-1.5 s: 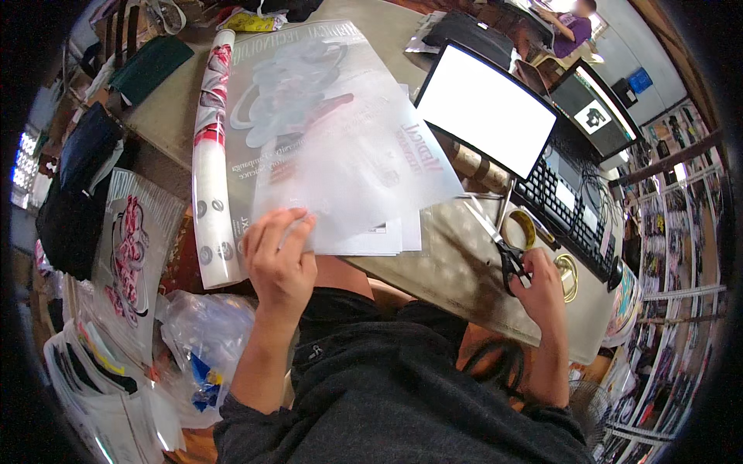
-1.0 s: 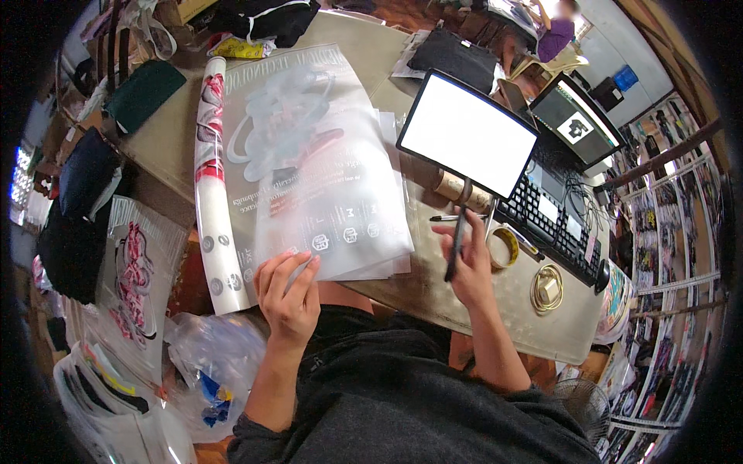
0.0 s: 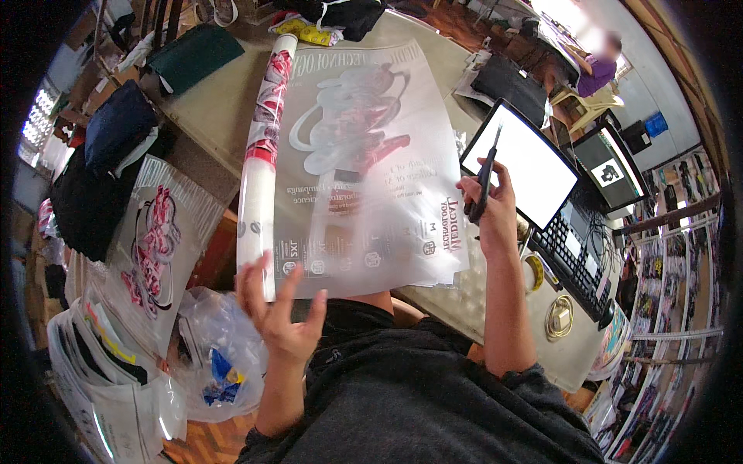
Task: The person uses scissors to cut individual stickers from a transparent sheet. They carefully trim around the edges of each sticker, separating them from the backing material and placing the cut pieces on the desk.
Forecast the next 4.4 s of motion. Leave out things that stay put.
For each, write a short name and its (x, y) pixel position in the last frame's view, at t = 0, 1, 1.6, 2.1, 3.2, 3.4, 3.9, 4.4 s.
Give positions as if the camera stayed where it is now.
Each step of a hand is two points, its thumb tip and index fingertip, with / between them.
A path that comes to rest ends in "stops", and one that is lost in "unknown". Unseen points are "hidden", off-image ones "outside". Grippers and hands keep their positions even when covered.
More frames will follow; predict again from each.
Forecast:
black-handled scissors: (489, 166) (334, 345) (321, 324) (323, 323) (306, 238) (300, 198) (295, 136) (293, 110)
roll of printed transfer film: (260, 160) (257, 177) (265, 176) (268, 175) (263, 185) (261, 180) (258, 173) (267, 174)
translucent sheet with red microscope print: (362, 172) (379, 182) (387, 180) (391, 175) (381, 170) (378, 164) (377, 156) (385, 146)
left hand: (320, 293)/(294, 265) (244, 275)/(270, 254) (252, 276)/(279, 256) (255, 275)/(283, 261) (246, 297)/(275, 277) (245, 302)/(276, 279) (246, 315)/(284, 293) (255, 313)/(292, 301)
right hand: (465, 181)/(479, 162) (333, 374)/(326, 345) (311, 358)/(318, 328) (312, 361)/(321, 329) (291, 267)/(306, 255) (286, 217)/(300, 214) (283, 144)/(293, 152) (284, 117)/(292, 129)

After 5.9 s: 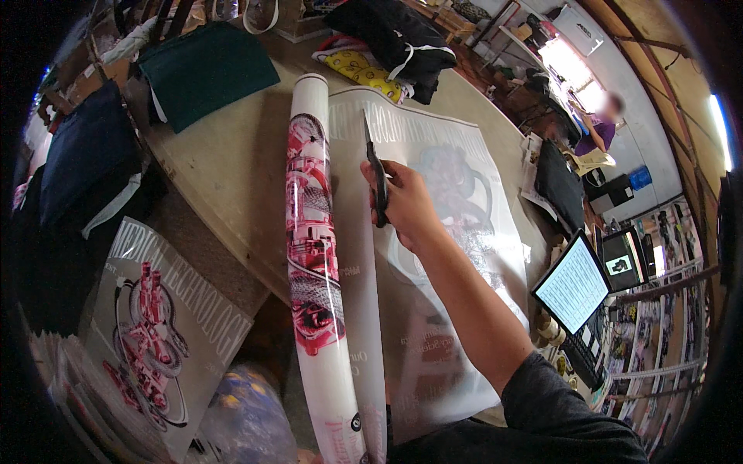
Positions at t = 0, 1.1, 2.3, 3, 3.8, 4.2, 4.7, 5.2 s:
black-handled scissors: (373, 158) (544, 281) (518, 408) (533, 379) (505, 452) (497, 432) (559, 379) (559, 391)
roll of printed transfer film: (313, 264) (281, 256) (337, 189) (325, 179) (314, 170) stops
translucent sheet with red microscope print: (447, 255) (437, 260) (437, 260) (513, 326) (438, 348) (444, 347) (406, 346) (439, 395)
left hand: (321, 428)/(343, 398) (313, 424)/(340, 401) (397, 268)/(363, 238) (392, 399)/(343, 376) (446, 420)/(433, 406) (460, 421)/(451, 410) (470, 450)/(467, 427) outside
right hand: (364, 162)/(362, 179) (529, 313)/(534, 277) (498, 416)/(538, 398) (521, 389)/(547, 367) outside/(488, 451) (498, 455)/(485, 432) (538, 388)/(549, 372) (538, 402)/(550, 384)

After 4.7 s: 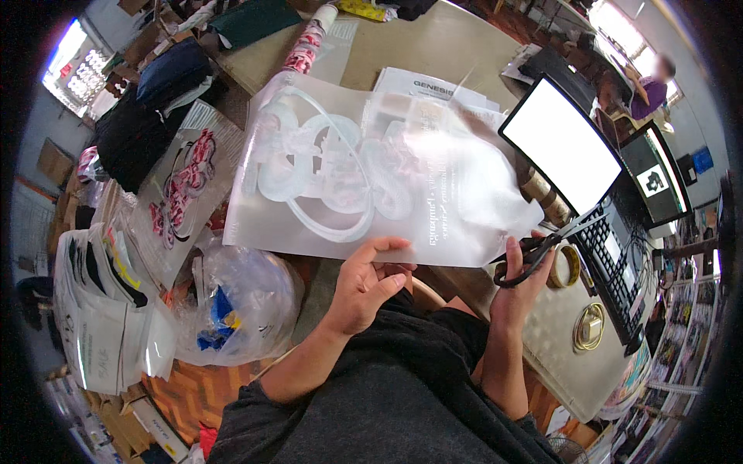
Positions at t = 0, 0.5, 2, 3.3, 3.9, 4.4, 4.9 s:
black-handled scissors: (550, 241) (553, 264) (612, 205) (560, 240) (480, 185) (547, 208) (531, 192)
translucent sheet with red microscope print: (371, 172) (375, 192) (306, 72) (344, 67) (343, 81) (384, 58) (377, 149)
left hand: (399, 274)/(399, 238) (226, 225)/(195, 198) outside (318, 108)/(353, 95) (327, 131)/(358, 117) (310, 65)/(354, 42) (358, 208)/(382, 182)
right hand: (516, 241)/(537, 232) (518, 265)/(542, 253) (599, 204)/(601, 194) (536, 249)/(548, 224) (479, 204)/(485, 197) (535, 221)/(541, 194) (513, 209)/(529, 192)

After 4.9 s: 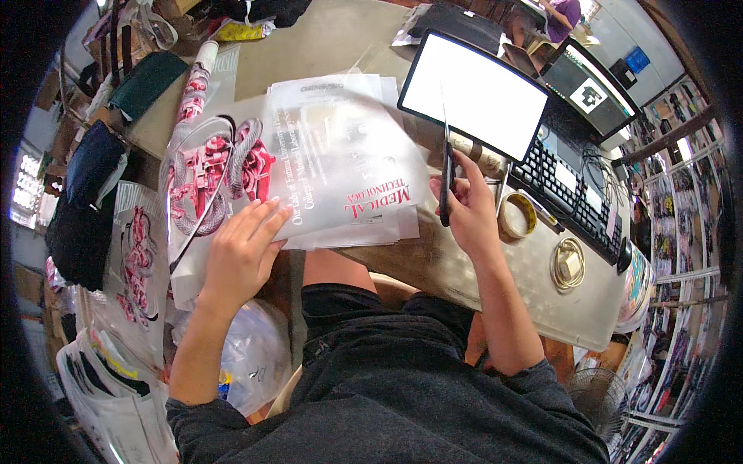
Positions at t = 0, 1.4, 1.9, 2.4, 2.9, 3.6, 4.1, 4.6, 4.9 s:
black-handled scissors: (448, 157) (433, 200) (428, 198) (439, 197) (462, 164) (375, 327) (363, 294) stops
translucent sheet with red microscope print: (279, 174) (304, 184) (310, 186) (307, 174) (288, 175) (283, 191) (284, 198) stops
left hand: (277, 241)/(287, 209) (312, 132)/(311, 121) (368, 130)/(360, 123) (351, 191)/(332, 152) (292, 254)/(308, 222) (329, 253)/(328, 250) (334, 259)/(333, 255) stops
right hand: (434, 182)/(448, 157) (416, 234)/(429, 198) (414, 233)/(430, 196) (417, 232)/(436, 194) (432, 207)/(455, 165) (376, 370)/(371, 331) (358, 331)/(362, 299) (356, 323)/(361, 292) (355, 325)/(361, 293)

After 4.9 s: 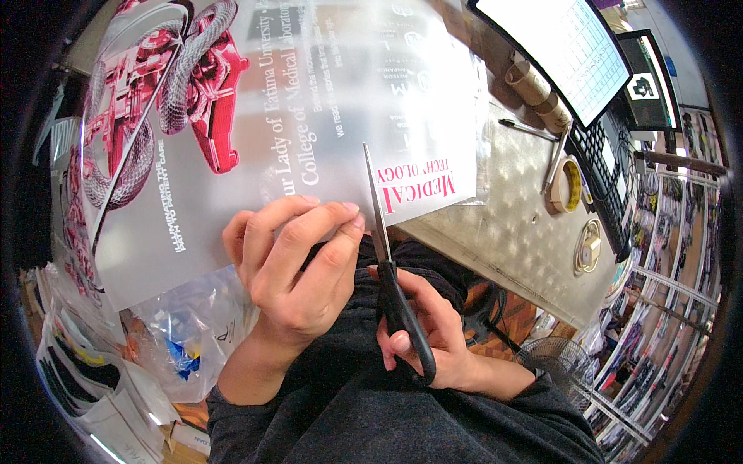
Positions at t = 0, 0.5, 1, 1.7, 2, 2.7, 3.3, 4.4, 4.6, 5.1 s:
black-handled scissors: (388, 269) (387, 272) (383, 267) (380, 248) (377, 241) (372, 201) (373, 182) (371, 139) (369, 137) (368, 112)
translucent sheet with red microscope print: (261, 116) (268, 114) (306, 61) (320, 45) (316, 40) (278, 28) (267, 29) (258, 31) (248, 30) (236, 35)
left hand: (349, 228)/(351, 228) (348, 229)/(352, 227) (332, 228)/(349, 204) (332, 235)/(345, 211) (330, 237)/(344, 212) (324, 253)/(337, 221) (329, 253)/(339, 229) (328, 260)/(341, 238) (330, 258)/(342, 237) (329, 265)/(337, 247)
right hand: (385, 338)/(379, 268) (371, 341)/(380, 274) (374, 336)/(373, 271) (368, 319)/(371, 256) (366, 310)/(371, 249) (360, 275)/(366, 215) (357, 253)/(368, 197) (357, 199)/(365, 163) (354, 198)/(364, 161) (365, 157)/(361, 141)

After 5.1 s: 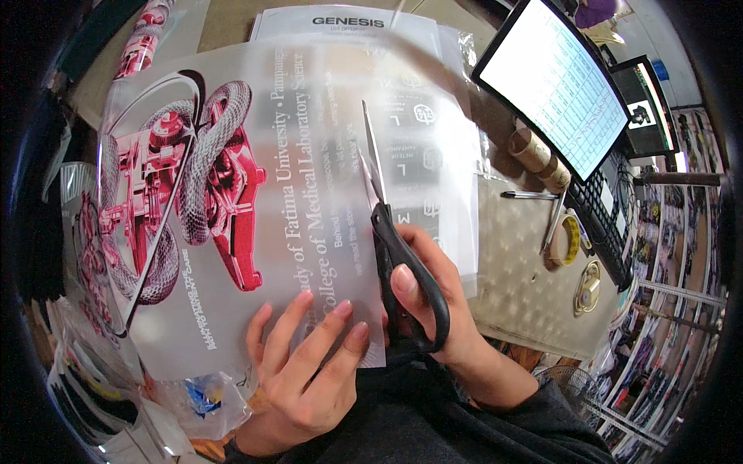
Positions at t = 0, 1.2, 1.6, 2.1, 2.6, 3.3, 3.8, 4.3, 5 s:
black-handled scissors: (382, 216) (377, 184) (380, 187) (370, 154) (411, 64) (552, 260) (557, 259) (546, 270) (476, 318)
translucent sheet with red microscope print: (265, 203) (235, 195) (212, 179) (150, 170) (179, 234) (359, 359) stops
translucent strip with Medical Technology lettering: hidden hidden hidden hidden (423, 213) (445, 191) outside (319, 227) (447, 209)
left hand: (351, 345)/(358, 332) (345, 368)/(361, 354) (349, 371)/(355, 347) (341, 373)/(354, 354) (338, 335)/(343, 315) (375, 282)/(380, 229) unknown
right hand: (383, 269)/(376, 236) (363, 238)/(370, 204) (359, 245)/(373, 207) (351, 205)/(364, 176) (402, 81)/(394, 73) (532, 293)/(541, 254) (538, 293)/(545, 254) (525, 308)/(535, 265) (491, 368)/(450, 313)

